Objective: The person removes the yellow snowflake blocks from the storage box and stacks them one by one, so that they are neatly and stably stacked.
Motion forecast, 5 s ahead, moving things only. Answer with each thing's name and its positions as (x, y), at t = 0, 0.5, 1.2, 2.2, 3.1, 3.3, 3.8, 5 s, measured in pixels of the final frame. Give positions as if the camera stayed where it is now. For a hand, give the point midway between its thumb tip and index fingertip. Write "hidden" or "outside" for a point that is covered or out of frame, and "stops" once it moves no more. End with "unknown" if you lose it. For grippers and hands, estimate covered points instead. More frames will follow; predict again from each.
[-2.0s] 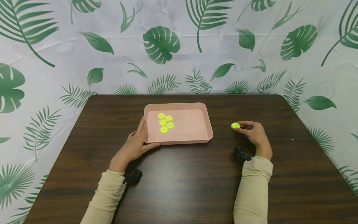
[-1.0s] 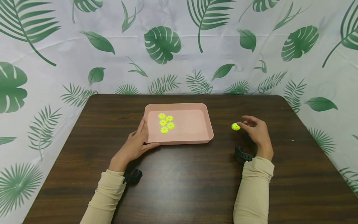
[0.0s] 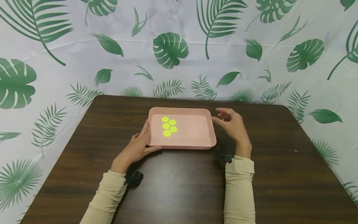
yellow snowflake block: (167, 133) (167, 133) (168, 133) (167, 133) (169, 131) (171, 129) (184, 124) (229, 121)
right hand: (216, 114) (183, 119) (169, 134) (168, 134) (170, 133) (173, 130) (184, 125) (231, 122)

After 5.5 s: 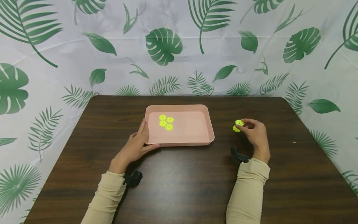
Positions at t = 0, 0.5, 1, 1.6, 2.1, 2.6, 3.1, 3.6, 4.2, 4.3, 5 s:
right hand: (240, 123) (240, 127) (240, 127) (239, 127) (240, 125) (236, 115) (211, 109) (184, 112) (168, 127) stops

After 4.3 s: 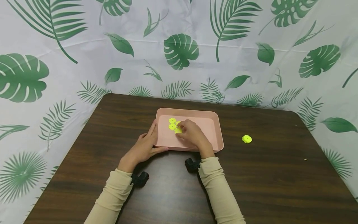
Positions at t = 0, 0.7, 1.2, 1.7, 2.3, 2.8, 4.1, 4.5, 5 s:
yellow snowflake block: (178, 130) (178, 130) (178, 131) (179, 131) (189, 126) (199, 122) (230, 121) (243, 126) (254, 134)
right hand: (179, 131) (179, 132) (179, 133) (180, 133) (189, 127) (199, 125) (230, 122) (243, 126) (254, 134)

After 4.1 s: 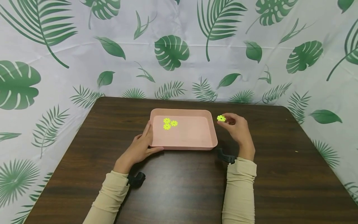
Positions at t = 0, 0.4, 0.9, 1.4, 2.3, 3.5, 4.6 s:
yellow snowflake block: (222, 118) (235, 123) (245, 130) (242, 133) (241, 132) stops
right hand: (222, 119) (235, 123) (246, 130) (245, 133) (242, 133) (243, 132) (206, 116)

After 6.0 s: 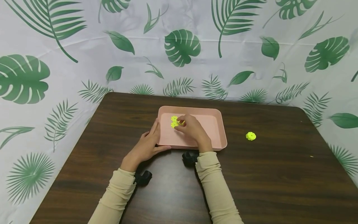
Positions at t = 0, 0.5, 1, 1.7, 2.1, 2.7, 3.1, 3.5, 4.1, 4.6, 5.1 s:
yellow snowflake block: (175, 124) (175, 124) (174, 124) (173, 125) (173, 126) (173, 126) (174, 126) (174, 125) (186, 118) (202, 114) (223, 113)
right hand: (177, 125) (177, 127) (177, 126) (175, 126) (175, 127) (175, 128) (175, 128) (176, 127) (187, 121) (204, 116) (225, 114)

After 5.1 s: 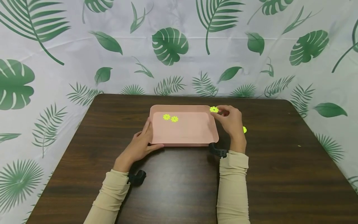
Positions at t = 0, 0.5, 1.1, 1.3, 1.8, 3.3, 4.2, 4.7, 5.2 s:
yellow snowflake block: (214, 110) (225, 111) (238, 117) (242, 119) (247, 126) (243, 127) stops
right hand: (215, 110) (226, 113) (239, 118) (243, 120) (249, 126) (245, 128) (245, 128) (244, 128) (249, 117)

